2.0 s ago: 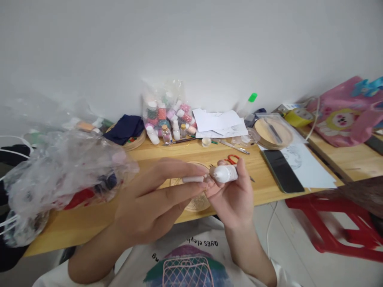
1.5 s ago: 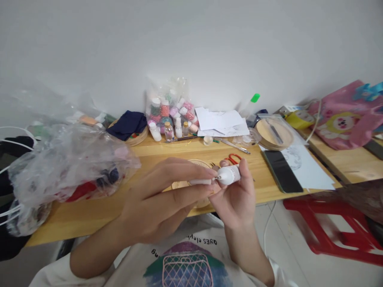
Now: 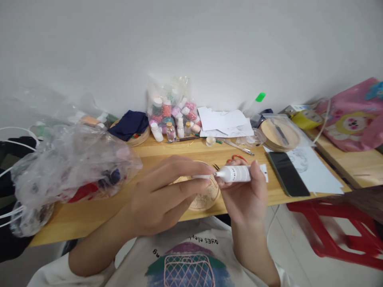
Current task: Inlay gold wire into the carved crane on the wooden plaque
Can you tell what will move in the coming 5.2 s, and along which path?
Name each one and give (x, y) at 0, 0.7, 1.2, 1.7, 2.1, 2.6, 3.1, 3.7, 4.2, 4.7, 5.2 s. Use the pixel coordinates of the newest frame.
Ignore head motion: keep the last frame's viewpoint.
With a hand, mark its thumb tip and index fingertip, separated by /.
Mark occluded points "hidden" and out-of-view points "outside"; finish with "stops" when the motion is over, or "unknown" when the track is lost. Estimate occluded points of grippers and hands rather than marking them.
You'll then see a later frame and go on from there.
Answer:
white glue tube: (241, 173) (215, 148) (193, 151) stops
small white glue cap: (202, 176) hidden hidden (168, 151) stops
black tweezers: hidden (223, 165) (222, 171) (232, 155) (221, 144) (221, 141) (213, 155) (209, 160) stops
left hand: (198, 185)/(212, 187) (199, 154)/(201, 158) (186, 157)/(186, 160) (190, 162)/(193, 166) (191, 163)/(194, 166) (199, 173)/(200, 173) (189, 163)/(193, 162) stops
right hand: (253, 160)/(237, 164) (225, 138)/(214, 149) (223, 166)/(223, 166) (225, 150)/(217, 146) (211, 147)/(206, 144) (213, 143)/(209, 146) (203, 157)/(198, 150) (200, 162)/(196, 159) stops

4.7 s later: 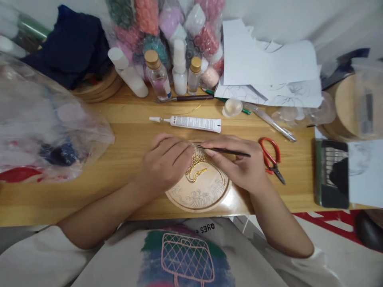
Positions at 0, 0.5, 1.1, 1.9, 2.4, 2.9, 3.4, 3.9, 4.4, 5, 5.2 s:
left hand: (191, 152)/(198, 152) (192, 151)/(197, 153) (191, 150)/(195, 153) (192, 151)/(196, 154) (194, 154)/(198, 154) (196, 159)/(203, 157) (197, 157)/(203, 156) stops
right hand: (208, 152)/(200, 148) (207, 152)/(199, 150) (208, 153)/(200, 149) (208, 153)/(200, 150) (214, 153)/(209, 153) stops

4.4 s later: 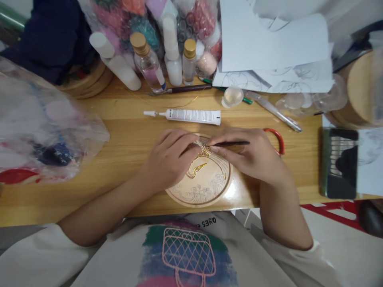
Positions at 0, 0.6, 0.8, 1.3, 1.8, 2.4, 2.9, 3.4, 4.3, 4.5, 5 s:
black tweezers: (227, 143) (228, 144) (228, 144) (226, 144) (228, 142) (231, 138) (234, 136) (256, 125) (243, 149) (240, 153) (241, 158)
round wooden crane plaque: (199, 171) (199, 171) (199, 171) (199, 171) (199, 171) (199, 171) (199, 171) (199, 171) (199, 171) (199, 171) (182, 190)
left hand: (194, 151)/(200, 149) (198, 152)/(201, 151) (196, 151)/(200, 151) (198, 154)/(202, 152) (193, 149)/(198, 149) (196, 150)/(202, 147) (194, 150)/(201, 146) (189, 149)/(202, 141) (178, 137)/(196, 133) (179, 141)/(198, 137) (202, 147)/(197, 153)
right hand: (212, 149)/(207, 148) (212, 149)/(207, 147) (213, 149)/(207, 147) (212, 148)/(207, 147) (212, 147)/(208, 146) (215, 141)/(212, 141) (217, 139)/(214, 139) (229, 128)/(226, 126) (242, 150)/(235, 143) (240, 154)/(236, 145) (202, 207)/(202, 178)

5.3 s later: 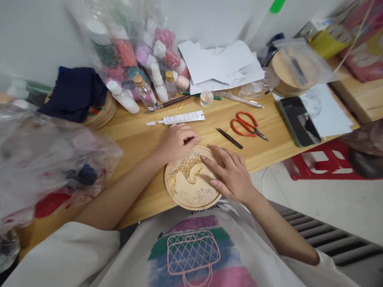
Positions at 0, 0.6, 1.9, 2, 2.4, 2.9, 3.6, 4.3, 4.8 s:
right hand: (210, 182)/(202, 158) (210, 179)/(200, 157) (205, 177)/(196, 158) (205, 176)/(196, 157) (204, 177)/(195, 157) (204, 177)/(196, 157) (203, 176)/(196, 157) (210, 165)/(205, 150) (198, 154)/(200, 149)

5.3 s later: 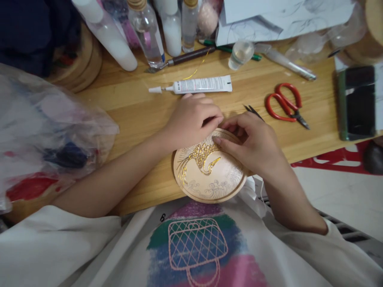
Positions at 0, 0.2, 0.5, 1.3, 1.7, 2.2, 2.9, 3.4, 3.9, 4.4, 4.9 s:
left hand: (219, 117)/(216, 125) (216, 112)/(217, 116) (205, 136)/(208, 136) (208, 159)/(214, 147) (209, 159)/(213, 148) (209, 158)/(213, 147) (207, 158)/(212, 147) (206, 158)/(214, 146) stops

